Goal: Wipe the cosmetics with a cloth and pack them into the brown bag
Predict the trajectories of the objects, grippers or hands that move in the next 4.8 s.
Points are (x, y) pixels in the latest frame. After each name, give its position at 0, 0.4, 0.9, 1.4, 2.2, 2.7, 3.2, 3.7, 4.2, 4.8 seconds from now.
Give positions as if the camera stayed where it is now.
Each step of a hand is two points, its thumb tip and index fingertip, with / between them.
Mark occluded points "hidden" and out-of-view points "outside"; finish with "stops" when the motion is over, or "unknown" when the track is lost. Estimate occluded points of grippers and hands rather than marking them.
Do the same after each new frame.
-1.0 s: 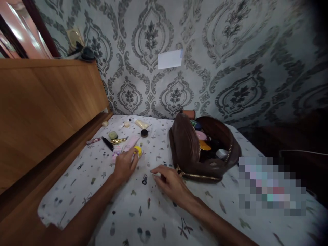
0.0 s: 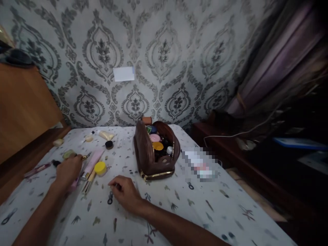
large pink tube with silver cap: (94, 161) (94, 161) (94, 161) (94, 161) (94, 158) (94, 158) (86, 157) (118, 158) (122, 164) (103, 192)
white cloth: hidden hidden hidden hidden hidden hidden hidden hidden (122, 187) (85, 169)
black tube: (56, 163) (60, 160) (62, 159) (62, 162) (62, 167) stops
left hand: (80, 159)/(82, 161) (81, 158)/(82, 160) (78, 160)/(80, 158) (69, 155)/(74, 152) (92, 165)/(88, 164) (91, 165)/(87, 164) (86, 155)/(83, 158) (114, 170)/(113, 166) (120, 189)/(124, 182) (94, 161)/(93, 163)
right hand: (114, 188)/(107, 187) (115, 188)/(107, 187) (113, 186)/(107, 187) (111, 186)/(107, 188) (114, 188)/(107, 188) (114, 188)/(107, 188) (112, 186)/(107, 184) (115, 173)/(110, 169) unknown

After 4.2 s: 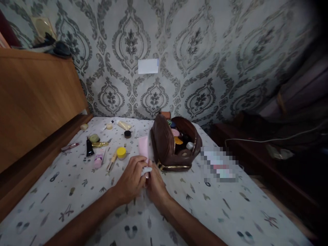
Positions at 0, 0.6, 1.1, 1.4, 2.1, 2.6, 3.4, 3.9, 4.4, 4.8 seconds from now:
large pink tube with silver cap: (144, 152) (127, 173) (134, 166) (132, 172) (129, 171) (129, 170) (135, 172) (121, 168) (120, 172) (123, 170)
white cloth: (146, 170) (114, 150) (113, 173) (113, 180) (118, 175) (116, 158) (111, 152) (107, 149) (103, 150) (110, 152)
left hand: (144, 172)/(149, 167) (121, 145)/(119, 147) (128, 160)/(133, 155) (133, 164)/(137, 156) (131, 156)/(131, 162) (121, 149)/(122, 153) (133, 161)/(135, 160) (105, 139)/(107, 141) (108, 139)/(107, 138) (110, 142)/(114, 143)

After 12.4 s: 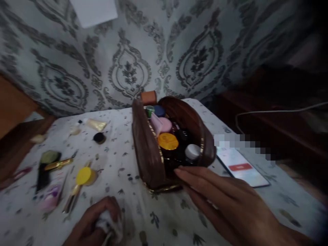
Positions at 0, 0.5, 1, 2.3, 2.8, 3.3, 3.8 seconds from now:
green jar with dark lid: (50, 158) (50, 158) (50, 158) (50, 158) (50, 158) (43, 157) (86, 189)
white cloth: hidden (104, 238) (86, 222) (22, 213) (40, 186) (34, 185) (69, 238)
right hand: (194, 189)/(172, 172) (156, 217)/(135, 210) (93, 206)/(97, 199) (95, 210)/(93, 208) (96, 211)/(92, 209) (104, 210)/(92, 211) (83, 221)/(85, 197)

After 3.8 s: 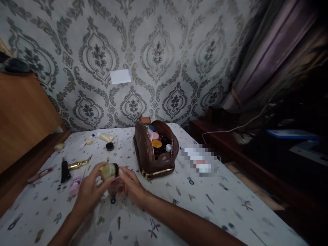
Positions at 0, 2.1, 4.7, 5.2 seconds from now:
green jar with dark lid: (109, 171) (123, 182) (112, 198) (120, 185)
white cloth: (104, 192) (110, 193) hidden (105, 203)
left hand: (111, 175)/(106, 164) (110, 177)/(113, 189) unknown
right hand: (119, 172)/(113, 170) (115, 191)/(119, 179) (102, 217)/(105, 188) (114, 193)/(117, 173)

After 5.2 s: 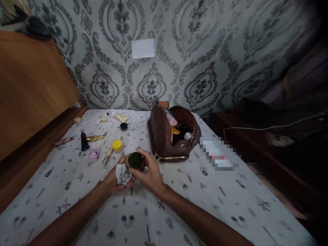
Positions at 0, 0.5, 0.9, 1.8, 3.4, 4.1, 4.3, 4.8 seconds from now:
green jar with dark lid: (135, 162) (158, 167) (201, 133) (182, 123) (183, 135) (181, 123) (181, 124) (180, 126)
white cloth: (122, 174) (140, 181) (172, 143) (172, 146) (170, 154) stops
left hand: (129, 151)/(134, 173) (144, 163)/(144, 172) (160, 146)/(175, 136) (160, 147)/(177, 139) (164, 155)/(177, 151) (158, 153)/(176, 149) stops
right hand: (131, 167)/(135, 151) (157, 174)/(160, 158) (201, 137)/(204, 123) (184, 128)/(180, 120) (184, 139)/(180, 135) (183, 124)/(181, 122) (181, 124)/(181, 123) (179, 124)/(181, 126)

